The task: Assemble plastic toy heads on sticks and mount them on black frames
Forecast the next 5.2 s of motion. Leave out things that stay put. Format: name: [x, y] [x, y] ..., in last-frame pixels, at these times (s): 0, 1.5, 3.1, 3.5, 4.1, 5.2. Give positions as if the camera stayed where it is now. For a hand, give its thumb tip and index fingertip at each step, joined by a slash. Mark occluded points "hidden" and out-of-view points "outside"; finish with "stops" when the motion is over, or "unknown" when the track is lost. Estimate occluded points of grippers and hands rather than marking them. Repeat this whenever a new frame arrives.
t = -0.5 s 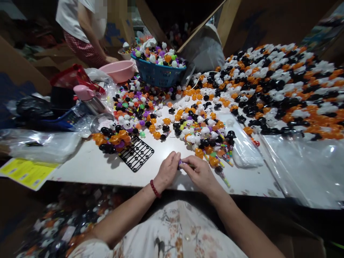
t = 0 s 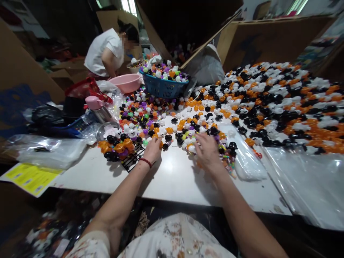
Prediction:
orange pumpkin head: hidden [171, 163] [168, 146] [168, 144] [168, 142] hidden
left hand: [160, 147]/[163, 138] [171, 163]/[173, 166] [173, 142]/[170, 144] unknown
right hand: [195, 142]/[192, 135] [179, 165]/[176, 166] [166, 119]/[164, 120] [161, 119]/[161, 118] [178, 142]/[177, 141] [179, 134]/[175, 131]

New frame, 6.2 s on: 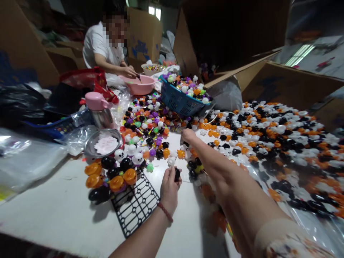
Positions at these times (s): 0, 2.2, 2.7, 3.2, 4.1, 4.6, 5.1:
orange toy stick: hidden hidden hidden [190, 238] [197, 214] [212, 223] [216, 234]
orange pumpkin head: [166, 153] [166, 153] [166, 153] [166, 153] [165, 156] [184, 203] [183, 221]

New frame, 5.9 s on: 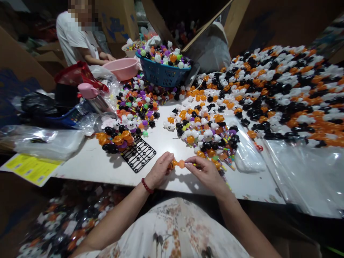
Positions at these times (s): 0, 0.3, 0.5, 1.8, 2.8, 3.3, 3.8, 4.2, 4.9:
white ghost head: hidden hidden hidden hidden [139, 149] [153, 155] [158, 159] [158, 151] [174, 136]
purple toy stick: hidden hidden hidden hidden [155, 136] [160, 153] [160, 159] [164, 151] [180, 137]
left hand: [174, 154]/[173, 163] [175, 155]/[173, 163] [176, 155]/[174, 163] [171, 137]/[171, 135] [136, 144]/[141, 143] [152, 148]/[157, 153] [157, 152]/[159, 160] [153, 142]/[158, 151] [157, 140]/[160, 145]
right hand: [186, 164]/[185, 165] [184, 163]/[184, 165] [182, 164]/[182, 167] [180, 141]/[178, 135] [152, 138]/[152, 131] [162, 156]/[158, 152] [158, 160]/[162, 161] [167, 152]/[169, 150] [183, 139]/[182, 140]

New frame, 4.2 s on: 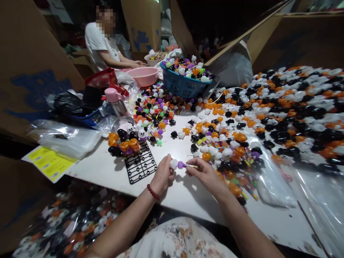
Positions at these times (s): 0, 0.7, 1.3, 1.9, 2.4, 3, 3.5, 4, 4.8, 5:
white ghost head: [174, 164] [193, 150] hidden hidden hidden hidden hidden hidden hidden hidden
purple toy stick: [182, 166] [199, 153] hidden hidden hidden hidden hidden hidden hidden hidden
green toy stick: [159, 143] [159, 143] [185, 157] [190, 161] [189, 160] [192, 162] [192, 167] [228, 141] hidden hidden
black toy head: [174, 134] [174, 134] [174, 134] [174, 136] [182, 155] [186, 161] [189, 167] hidden hidden hidden
white ghost head: [181, 135] [181, 135] [181, 135] [181, 135] [181, 135] [181, 135] [181, 135] [172, 145] [152, 170] [159, 165]
left hand: [171, 153]/[174, 163] [173, 152]/[175, 157] [183, 152]/[183, 149] [179, 141]/[178, 137] [184, 151]/[182, 153] [186, 154]/[185, 159] [192, 162]/[190, 167] unknown
right hand: [186, 167]/[186, 165] [204, 156]/[201, 155] [188, 161]/[183, 149] [193, 165]/[189, 157] [193, 165]/[190, 162] [196, 166]/[194, 170] [193, 169]/[193, 177] [227, 144]/[230, 138] [157, 141]/[154, 139] [172, 151]/[172, 151]

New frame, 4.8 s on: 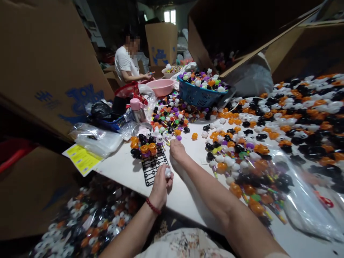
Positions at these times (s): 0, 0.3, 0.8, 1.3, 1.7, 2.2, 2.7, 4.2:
white ghost head: [168, 173] [175, 169] [185, 171] [188, 174] [210, 156] hidden hidden hidden
black toy stick: hidden [188, 154] [194, 173] [194, 178] [216, 160] hidden hidden hidden
orange toy stick: hidden [176, 142] [176, 142] [176, 142] [176, 142] [191, 152] [208, 166] [217, 175]
left hand: [167, 163]/[170, 169] [173, 159]/[176, 167] [181, 160]/[185, 169] [186, 165]/[187, 172] [188, 153]/[190, 159] [191, 153]/[189, 152] [204, 137]/[202, 134] [209, 165]/[208, 167]
right hand: [172, 146]/[170, 144] [186, 157]/[186, 157] [196, 173]/[196, 172] [193, 178]/[194, 179] [224, 161]/[220, 162] [240, 156]/[241, 148] [210, 171]/[206, 160] [222, 181]/[217, 175]

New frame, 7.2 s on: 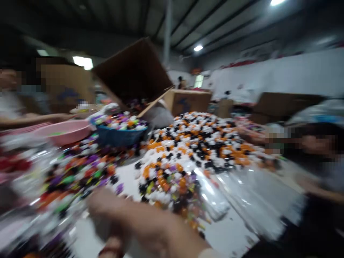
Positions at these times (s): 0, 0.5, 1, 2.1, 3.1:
purple toy stick: [119, 188] hidden hidden [132, 197] [135, 206]

